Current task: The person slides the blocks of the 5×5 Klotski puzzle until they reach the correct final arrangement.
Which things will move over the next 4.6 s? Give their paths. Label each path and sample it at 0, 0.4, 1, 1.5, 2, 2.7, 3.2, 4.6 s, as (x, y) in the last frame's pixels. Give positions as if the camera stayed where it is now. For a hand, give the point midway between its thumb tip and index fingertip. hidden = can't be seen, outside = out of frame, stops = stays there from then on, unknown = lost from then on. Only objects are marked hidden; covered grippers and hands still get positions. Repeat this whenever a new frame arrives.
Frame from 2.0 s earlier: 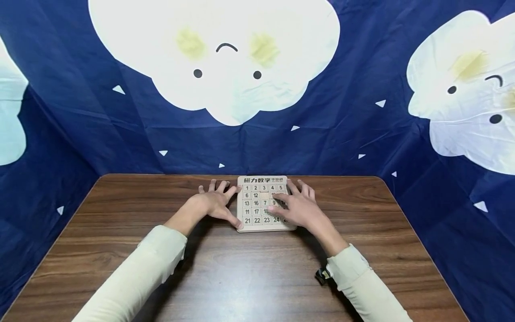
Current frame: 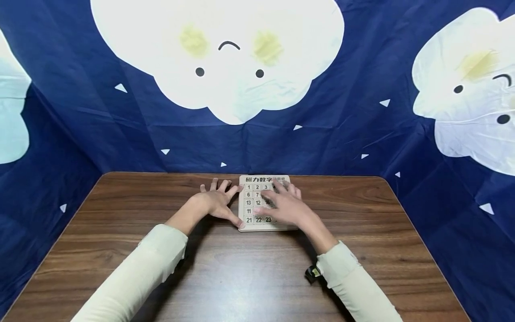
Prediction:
right hand: (253, 202) (275, 206) (268, 213) (271, 219) (275, 216) (264, 214) (263, 214) (273, 218)

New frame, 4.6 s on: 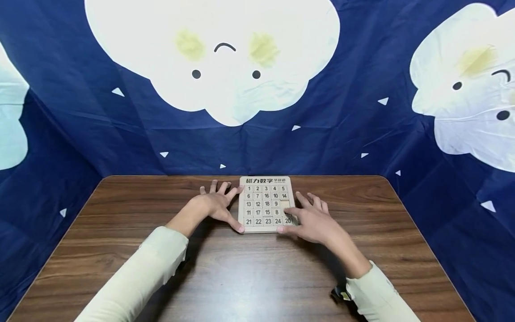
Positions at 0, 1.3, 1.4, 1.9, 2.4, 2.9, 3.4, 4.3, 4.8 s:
right hand: (273, 219) (269, 220) (268, 217) (266, 221) (257, 220) (248, 217) (252, 214) (238, 209) (245, 207)

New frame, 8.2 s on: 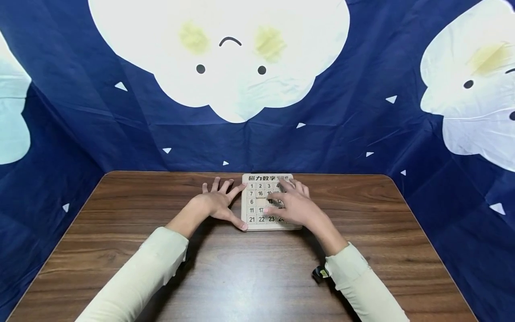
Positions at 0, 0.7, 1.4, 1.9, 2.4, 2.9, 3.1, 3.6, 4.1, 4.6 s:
number 10 tile: (270, 193) (268, 194) (260, 194) (260, 194) (260, 194) (260, 194) (260, 194) (261, 202) stops
number 16 tile: (261, 193) (261, 193) (261, 193) (261, 193) (261, 193) (264, 203) (271, 202) hidden hidden hidden
right hand: (258, 206) (256, 204) (259, 205) (260, 207) (264, 209) (253, 213) (258, 212) (248, 212) (252, 204) (246, 203)

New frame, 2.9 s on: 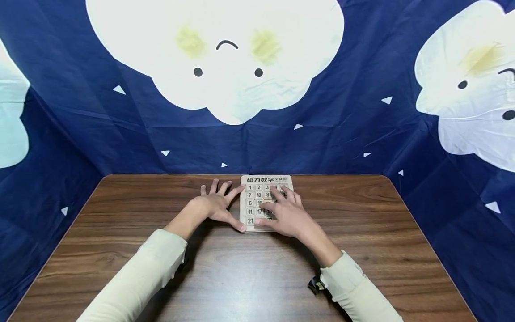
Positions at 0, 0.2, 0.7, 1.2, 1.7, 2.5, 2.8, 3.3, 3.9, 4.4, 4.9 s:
number 10 tile: (258, 195) (258, 195) (260, 203) (259, 203) (259, 203) (259, 203) (259, 203) (250, 204) stops
right hand: (251, 215) (257, 214) (247, 213) (250, 206) (244, 205) (276, 211) (276, 211) (262, 210) (270, 209) stops

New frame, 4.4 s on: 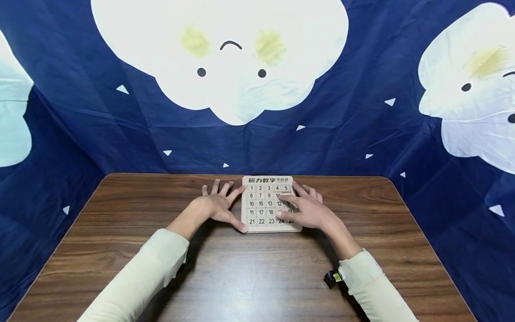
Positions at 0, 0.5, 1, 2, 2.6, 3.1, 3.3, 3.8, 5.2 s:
number 12 tile: (279, 204) (279, 203) (288, 204) (287, 195) stops
number 14 tile: (278, 196) (278, 196) (279, 196) (280, 203) (287, 203) hidden hidden hidden hidden
right hand: (273, 207) (272, 208) (272, 205) (278, 204) (270, 210) (258, 212) (257, 213) (250, 214) (251, 218)

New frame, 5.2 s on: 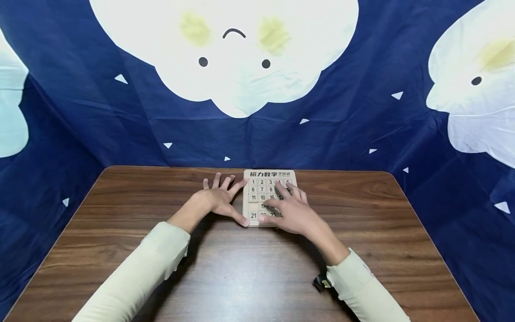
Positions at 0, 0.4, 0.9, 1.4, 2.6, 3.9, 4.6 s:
right hand: (252, 212) (251, 216) (263, 215) (275, 213) (280, 212) (256, 207) (259, 218)

